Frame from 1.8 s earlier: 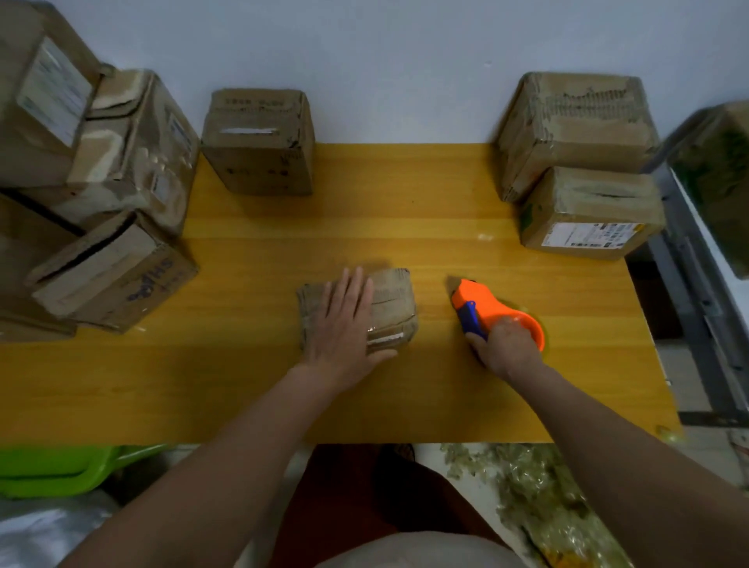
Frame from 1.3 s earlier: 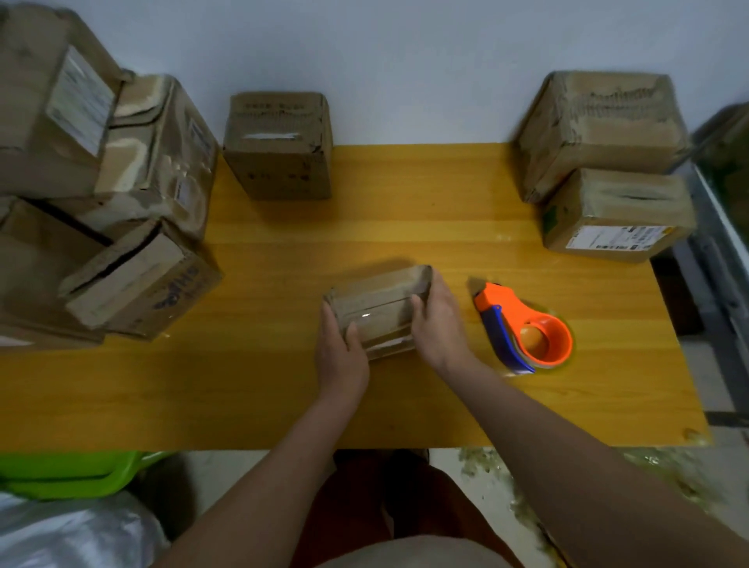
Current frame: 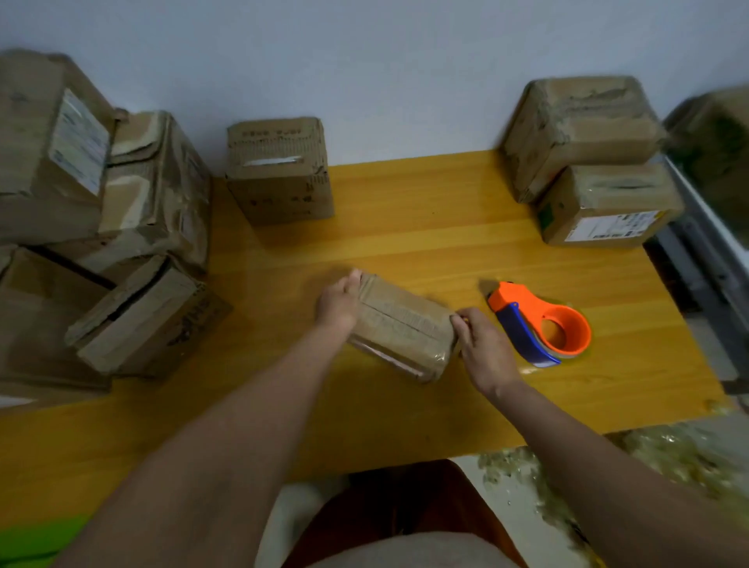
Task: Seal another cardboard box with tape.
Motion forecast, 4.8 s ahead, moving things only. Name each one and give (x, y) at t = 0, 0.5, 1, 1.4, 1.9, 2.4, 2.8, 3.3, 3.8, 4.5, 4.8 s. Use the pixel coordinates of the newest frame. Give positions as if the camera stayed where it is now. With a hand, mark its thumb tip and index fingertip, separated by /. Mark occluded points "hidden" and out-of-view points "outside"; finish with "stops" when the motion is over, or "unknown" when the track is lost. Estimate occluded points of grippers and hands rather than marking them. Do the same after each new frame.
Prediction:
small taped cardboard box: (401, 327) (406, 308) (402, 288) stops
orange and blue tape dispenser: (538, 324) (538, 324) (542, 319) (508, 312) (498, 329) (515, 350) (527, 366) (489, 333) (477, 321) (472, 323) (496, 327)
left hand: (353, 268)/(362, 276) (432, 363)/(441, 311) (413, 338)/(432, 291) (401, 306)/(408, 287) (436, 293)/(469, 293) (441, 311)/(444, 313) (404, 326)/(410, 333) (368, 321)/(374, 333) (368, 323)/(372, 327) (376, 318)/(388, 326) (366, 317)/(379, 331)
right hand: (454, 317)/(454, 324) (455, 338)/(463, 359) (512, 339)/(553, 328) (522, 337)/(523, 330) (527, 352)/(512, 343) (516, 355)/(499, 358) (513, 369)/(523, 370) (457, 332)/(496, 330) (441, 320)/(477, 310) (438, 324)/(473, 312) (459, 325)/(497, 324)

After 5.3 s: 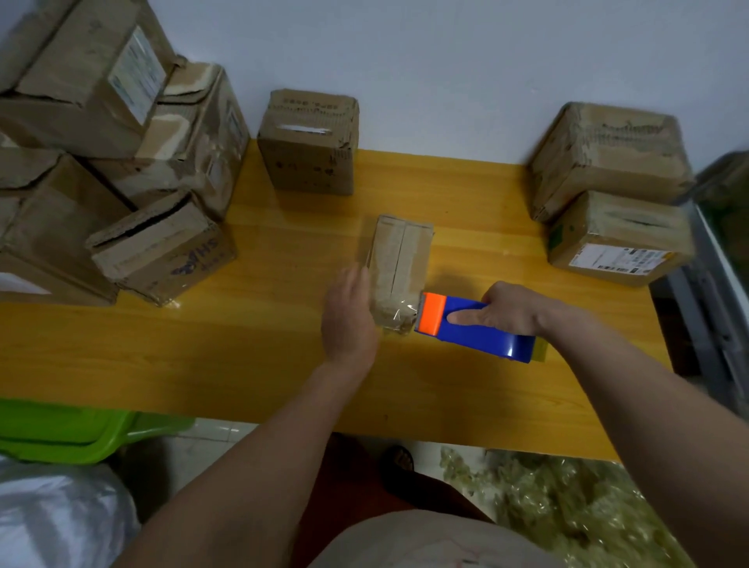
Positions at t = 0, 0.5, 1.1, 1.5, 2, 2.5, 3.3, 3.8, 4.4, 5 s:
small taped cardboard box: (399, 273) (398, 274) (395, 274) (385, 270) (351, 283) (351, 279) (352, 282) (357, 283) (359, 288) (372, 301)
orange and blue tape dispenser: (477, 327) (501, 339) (509, 334) (523, 317) (496, 328) stops
left hand: (353, 301)/(359, 263) (370, 340)/(407, 288) (359, 337)/(406, 286) (368, 345)/(390, 279) (389, 315)/(375, 260) (367, 313)/(373, 264) (366, 312)/(361, 233) (370, 311)/(359, 233) (367, 334)/(348, 244) (380, 358)/(353, 272)
right hand: (445, 314)/(483, 323) (472, 330)/(499, 340) (479, 324)/(511, 337) (484, 313)/(490, 316) (481, 343)/(501, 333) (385, 295)/(389, 264) (380, 257)/(384, 253) (411, 248)/(382, 254) (422, 272)/(397, 269) (409, 280)/(410, 278)

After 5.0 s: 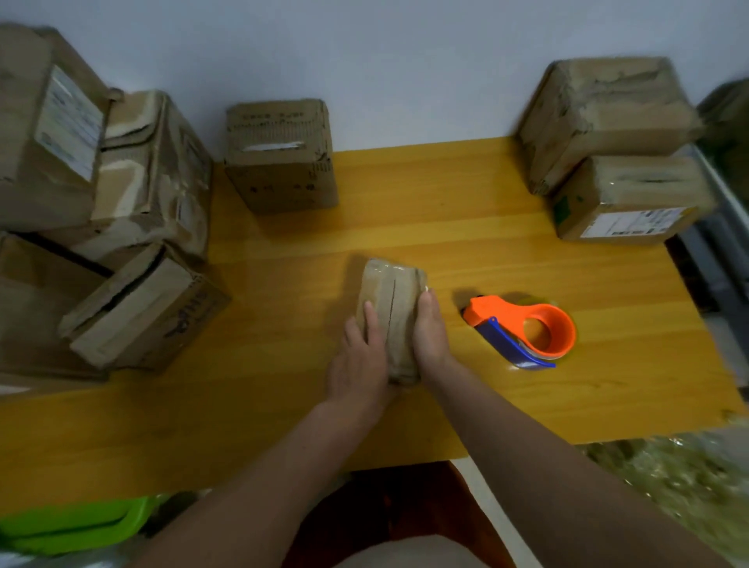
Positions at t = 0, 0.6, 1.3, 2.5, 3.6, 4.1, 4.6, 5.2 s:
small taped cardboard box: (390, 321) (435, 302) (433, 293) stops
orange and blue tape dispenser: (520, 330) (523, 328) (540, 325) (555, 385) (512, 352) (498, 336) (502, 336) (548, 340)
left hand: (412, 383)/(365, 298) (457, 354)/(462, 321) (453, 293)/(440, 250) (467, 319)/(472, 327) (384, 322)/(398, 343) (389, 324)/(402, 351) (390, 364)/(400, 313) (417, 370)/(442, 308)
right hand: (426, 293)/(424, 287) (512, 349)/(534, 328) (571, 368)/(551, 345) (575, 410)/(543, 383) (481, 354)/(511, 341) (465, 337)/(496, 318) (467, 338)/(496, 331) (515, 343)/(542, 338)

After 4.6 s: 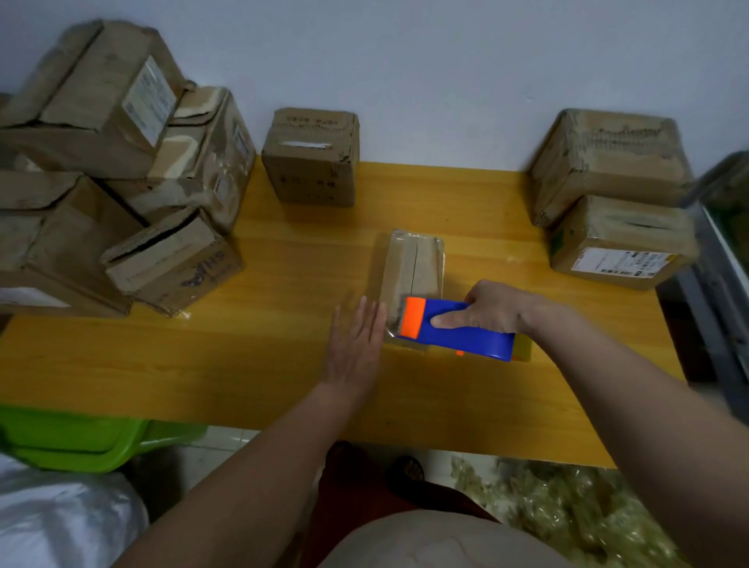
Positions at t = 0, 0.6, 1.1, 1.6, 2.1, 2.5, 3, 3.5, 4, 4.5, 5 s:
small taped cardboard box: (412, 286) (417, 289) (415, 289) (419, 290) (405, 290) (406, 291) (384, 313) (384, 308) (384, 308) (381, 310) (368, 317)
orange and blue tape dispenser: (460, 328) (500, 338) (529, 355) (501, 343) (515, 325) (517, 340) (518, 346) stops
left hand: (364, 343)/(378, 297) (383, 347)/(414, 297) (389, 351)/(428, 305) (392, 348)/(427, 300) (423, 351)/(425, 293) (404, 338)/(439, 262) (410, 349)/(392, 288) (417, 360)/(400, 261) (409, 349)/(420, 274) (410, 347)/(418, 277) (388, 357)/(372, 265)
right hand: (428, 322)/(458, 325) (470, 334)/(498, 338) (508, 355)/(532, 360) (483, 330)/(504, 335) (504, 325)/(525, 337) (496, 346)/(530, 348) (425, 319)/(420, 291) (446, 282)/(464, 265) (425, 281)/(414, 279) (430, 273)/(410, 280) (419, 283)/(406, 285)

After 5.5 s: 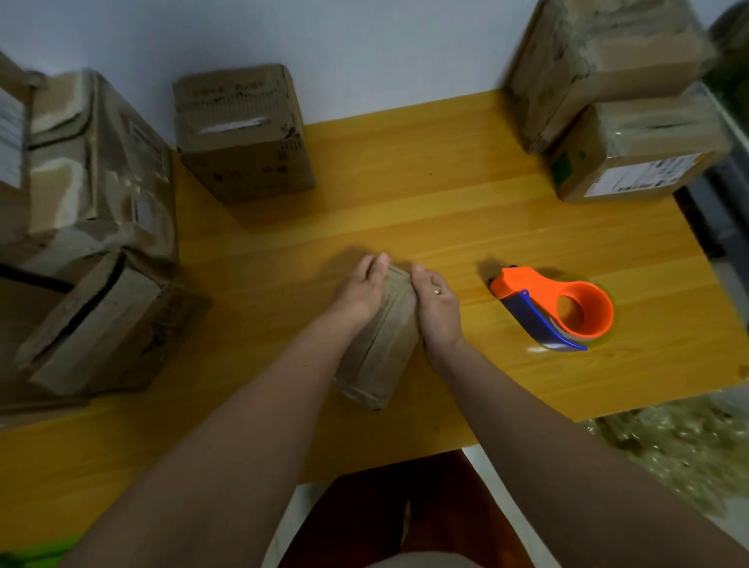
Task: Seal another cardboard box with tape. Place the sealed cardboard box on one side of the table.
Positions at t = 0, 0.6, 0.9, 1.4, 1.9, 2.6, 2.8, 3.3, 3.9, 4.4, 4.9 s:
small taped cardboard box: (382, 336) (385, 331) (376, 325) (528, 190) (633, 228) (666, 206) stops
small printed cardboard box with loose flaps: (110, 324) (110, 324) (110, 324) (110, 324) (110, 324) (110, 324) (110, 324) (153, 300) (217, 304) (387, 324) (428, 316)
left hand: (385, 253)/(383, 257) (339, 330)/(304, 317) (336, 358)/(344, 368) (467, 185)/(485, 211) (639, 228)/(607, 195) (563, 230)/(566, 190) (453, 237)/(445, 199) (66, 340)/(51, 310) (115, 354)/(67, 325) (329, 377)/(323, 288) (416, 370)/(387, 289)
right hand: (413, 268)/(403, 277) (428, 289)/(424, 276) (428, 288)/(421, 281) (647, 184)/(612, 192) (744, 233)/(734, 225) (680, 218)/(654, 161) (566, 205)/(535, 160) (221, 319)/(208, 266) (176, 319)/(218, 258) (417, 292)/(433, 302) (487, 298)/(485, 283)

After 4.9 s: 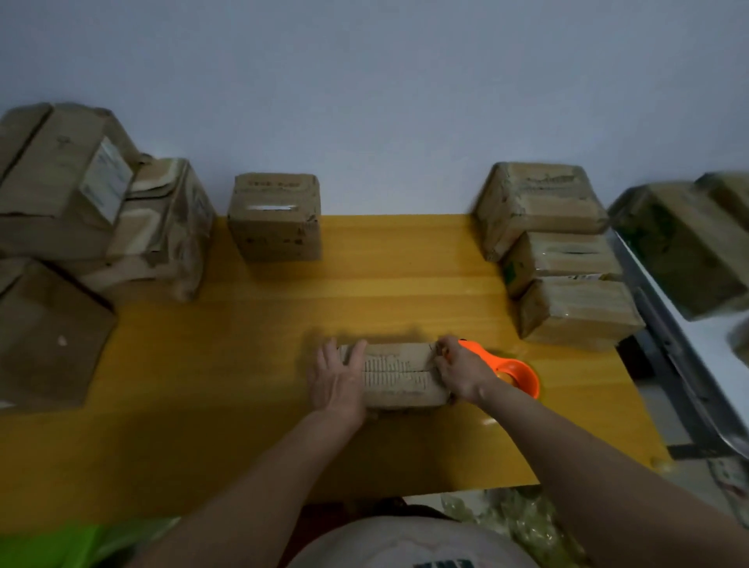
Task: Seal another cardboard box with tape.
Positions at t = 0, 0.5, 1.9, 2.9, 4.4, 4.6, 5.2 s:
orange and blue tape dispenser: (500, 370) (500, 370) (442, 340) (433, 354) (422, 349) (424, 348) (429, 349)
left hand: (375, 409)/(362, 339) (397, 412)/(372, 325) (409, 405)/(383, 335) (369, 349)/(370, 348) (328, 370)/(302, 355) (387, 395)/(351, 355) (396, 396)/(354, 323)
right hand: (438, 356)/(439, 347) (401, 366)/(398, 328) (455, 301)/(468, 331) (412, 346)/(432, 355) (380, 340)/(419, 336) (382, 340)/(419, 337) (392, 342)/(428, 343)

